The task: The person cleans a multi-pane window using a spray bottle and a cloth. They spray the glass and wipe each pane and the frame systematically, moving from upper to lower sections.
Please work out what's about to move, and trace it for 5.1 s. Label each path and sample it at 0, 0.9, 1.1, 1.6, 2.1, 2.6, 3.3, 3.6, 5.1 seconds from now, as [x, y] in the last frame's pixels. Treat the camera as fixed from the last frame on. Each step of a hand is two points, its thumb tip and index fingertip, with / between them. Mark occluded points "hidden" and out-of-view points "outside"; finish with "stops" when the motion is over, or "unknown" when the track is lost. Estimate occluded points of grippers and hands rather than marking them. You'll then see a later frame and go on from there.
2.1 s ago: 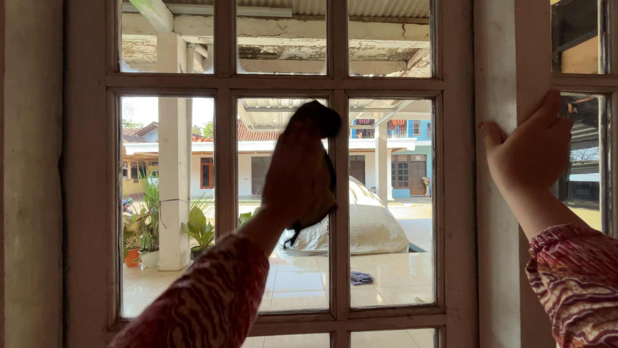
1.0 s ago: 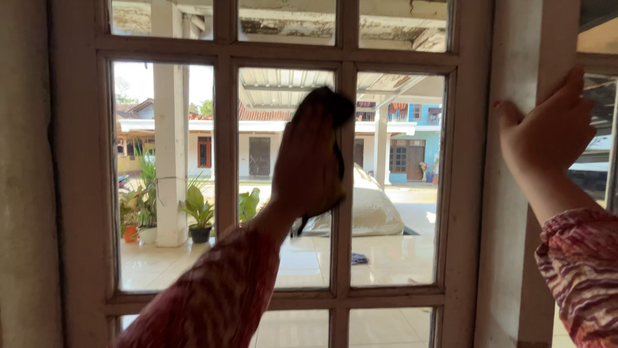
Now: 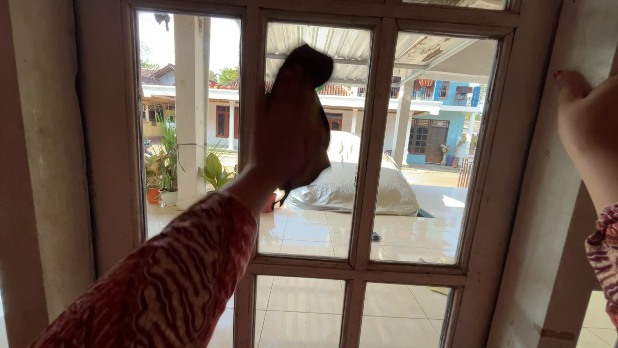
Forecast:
dark and yellow cleaning cloth: [302, 118] [295, 205] [299, 163] [324, 197] [326, 192] [328, 175] [315, 141] [294, 190] [298, 189]
left hand: [319, 125]/[312, 88] [313, 204]/[305, 160] [315, 171]/[306, 124] [329, 184]/[321, 141] [343, 207]/[347, 164] [340, 168]/[345, 132] [329, 151]/[326, 111] [310, 209]/[303, 157] [299, 208]/[289, 160]
right hand: [572, 71]/[572, 77] [570, 73]/[574, 76] [573, 73]/[566, 79] [572, 69]/[566, 84] [574, 68]/[567, 81] [573, 65]/[565, 76] [576, 64]/[567, 72] [575, 65]/[563, 68] unknown

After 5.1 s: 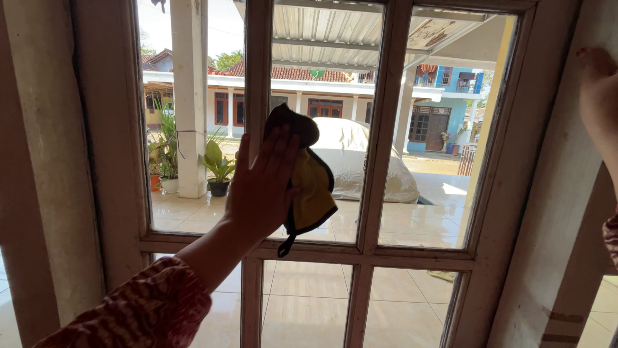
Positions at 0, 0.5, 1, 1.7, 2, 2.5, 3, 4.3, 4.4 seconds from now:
dark and yellow cleaning cloth: [301, 171] [300, 182] [311, 153] [315, 166] [333, 108] [350, 80] [361, 75] [378, 49] [390, 58]
left hand: [303, 192]/[293, 141] [299, 196]/[297, 157] [305, 175]/[303, 115] [305, 188]/[313, 124] [316, 132]/[290, 68] [296, 165]/[287, 51] [283, 181]/[286, 57] stops

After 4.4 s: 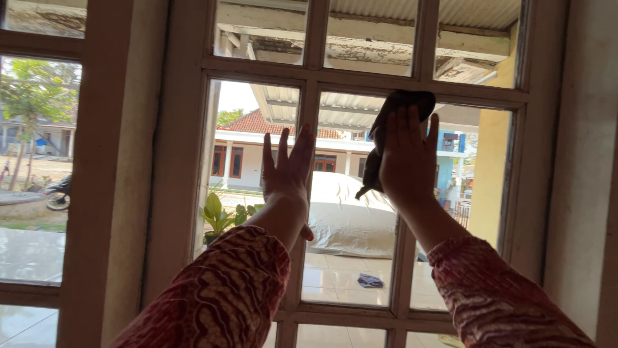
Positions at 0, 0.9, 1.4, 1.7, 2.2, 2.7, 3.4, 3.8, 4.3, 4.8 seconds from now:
dark and yellow cleaning cloth: [396, 139] [377, 195] [365, 203] [370, 157] [374, 142] [342, 141] [338, 156] [338, 159] [336, 179] [334, 187]
right hand: [384, 144]/[392, 115] [366, 195]/[375, 163] [351, 205]/[359, 172] [355, 167]/[361, 133] [360, 156]/[365, 121] [341, 158]/[339, 118] [328, 164]/[333, 126] [333, 177]/[334, 140] [334, 194]/[332, 153] [330, 195]/[331, 154]

